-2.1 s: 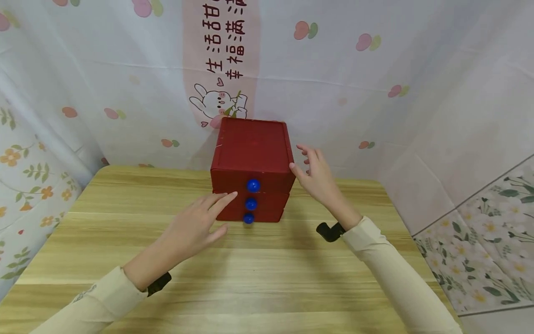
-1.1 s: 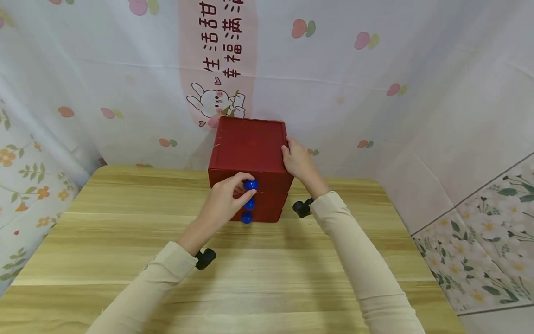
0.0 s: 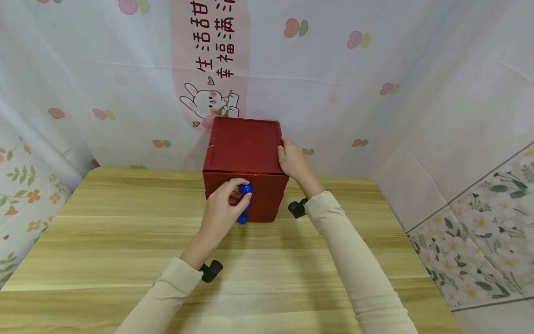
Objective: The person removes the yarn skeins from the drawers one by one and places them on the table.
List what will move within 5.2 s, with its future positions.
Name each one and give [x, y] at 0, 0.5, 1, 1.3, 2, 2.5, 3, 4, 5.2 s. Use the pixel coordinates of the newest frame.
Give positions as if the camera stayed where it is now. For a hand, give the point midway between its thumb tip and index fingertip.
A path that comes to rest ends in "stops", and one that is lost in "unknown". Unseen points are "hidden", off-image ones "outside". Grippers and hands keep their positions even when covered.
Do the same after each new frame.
red drawer with blue knob: [246, 184] [245, 191] [245, 200] [245, 204] [244, 219] [243, 226] stops
orange yarn skein: hidden [252, 183] [252, 183] [252, 183] [252, 183] [252, 183] [252, 183] [257, 209] [256, 197]
left hand: [252, 190] [252, 197] [252, 208] [252, 214] [251, 229] [251, 237] [240, 237] [257, 209] [257, 200]

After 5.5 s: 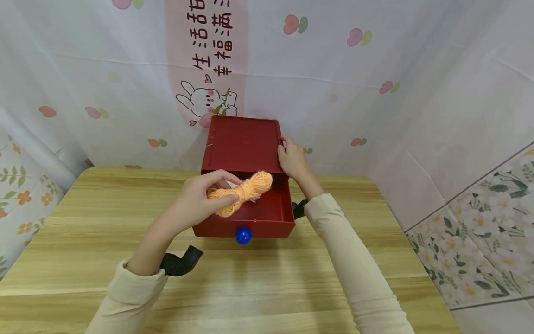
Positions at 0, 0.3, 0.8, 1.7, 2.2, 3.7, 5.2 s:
orange yarn skein: [241, 193] [212, 190] [168, 206] [180, 233] [183, 232] [182, 239] [182, 239]
left hand: [242, 193] [212, 189] [167, 206] [178, 236] [182, 236] [231, 192] [240, 200]

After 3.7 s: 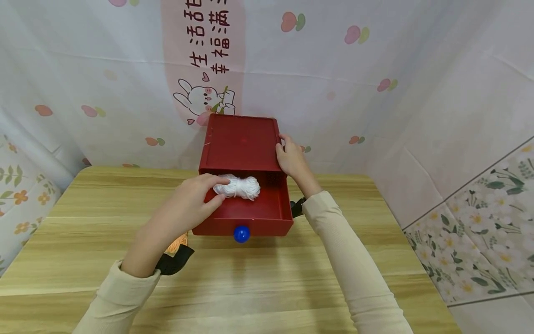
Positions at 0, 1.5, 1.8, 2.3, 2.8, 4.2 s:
white yarn skein: [236, 187] [236, 195] [239, 188] [216, 182] [173, 189] [160, 227]
left hand: [228, 191] [238, 199] [243, 189] [220, 175] [169, 178] [163, 228]

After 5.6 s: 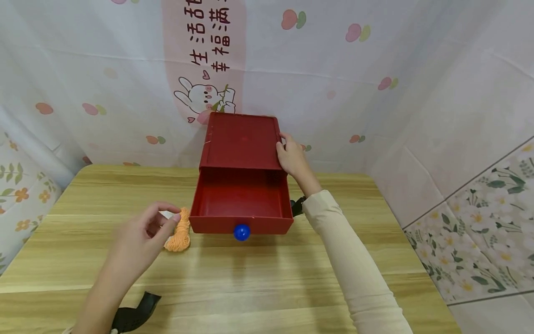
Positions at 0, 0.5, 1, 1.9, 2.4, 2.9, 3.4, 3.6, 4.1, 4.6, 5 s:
red drawer with blue knob: [241, 225] [241, 225] [243, 225] [243, 191] [243, 179] stops
red drawer with blue knob: hidden hidden hidden [244, 200] [244, 200] [244, 200] [244, 200] [242, 197] [241, 202] [241, 210] [241, 223]
left hand: [183, 216] [237, 236] [249, 236] [249, 200] [249, 185] [245, 186] [246, 203] [247, 202] [247, 208] [247, 219] [246, 233]

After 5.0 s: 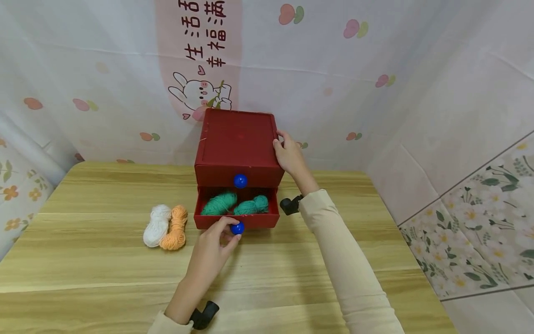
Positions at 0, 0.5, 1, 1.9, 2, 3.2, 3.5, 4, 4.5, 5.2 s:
red drawer with blue knob: [237, 222] [237, 234] [237, 239] stops
green yarn skein: [251, 206] [251, 206] [251, 206] [251, 206] [258, 222] [234, 214] [205, 208] [156, 210] [138, 216] [135, 225]
left hand: [242, 231] [241, 244] [240, 250] [253, 219] [255, 221] [229, 210] [198, 204] [150, 206] [132, 213] [127, 224]

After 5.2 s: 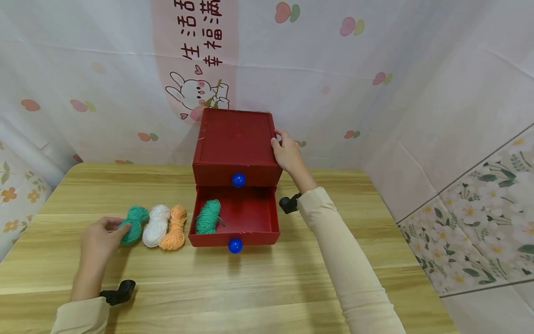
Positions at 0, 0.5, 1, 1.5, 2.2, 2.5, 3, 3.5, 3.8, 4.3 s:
green yarn skein: [209, 216] [209, 216] [209, 216] [209, 216] [209, 216] [209, 216] [216, 214] [223, 211] stops
left hand: [125, 225] [131, 226] [126, 221] [135, 204] [207, 209] [224, 210] [223, 219] [224, 214] [225, 218] [225, 219]

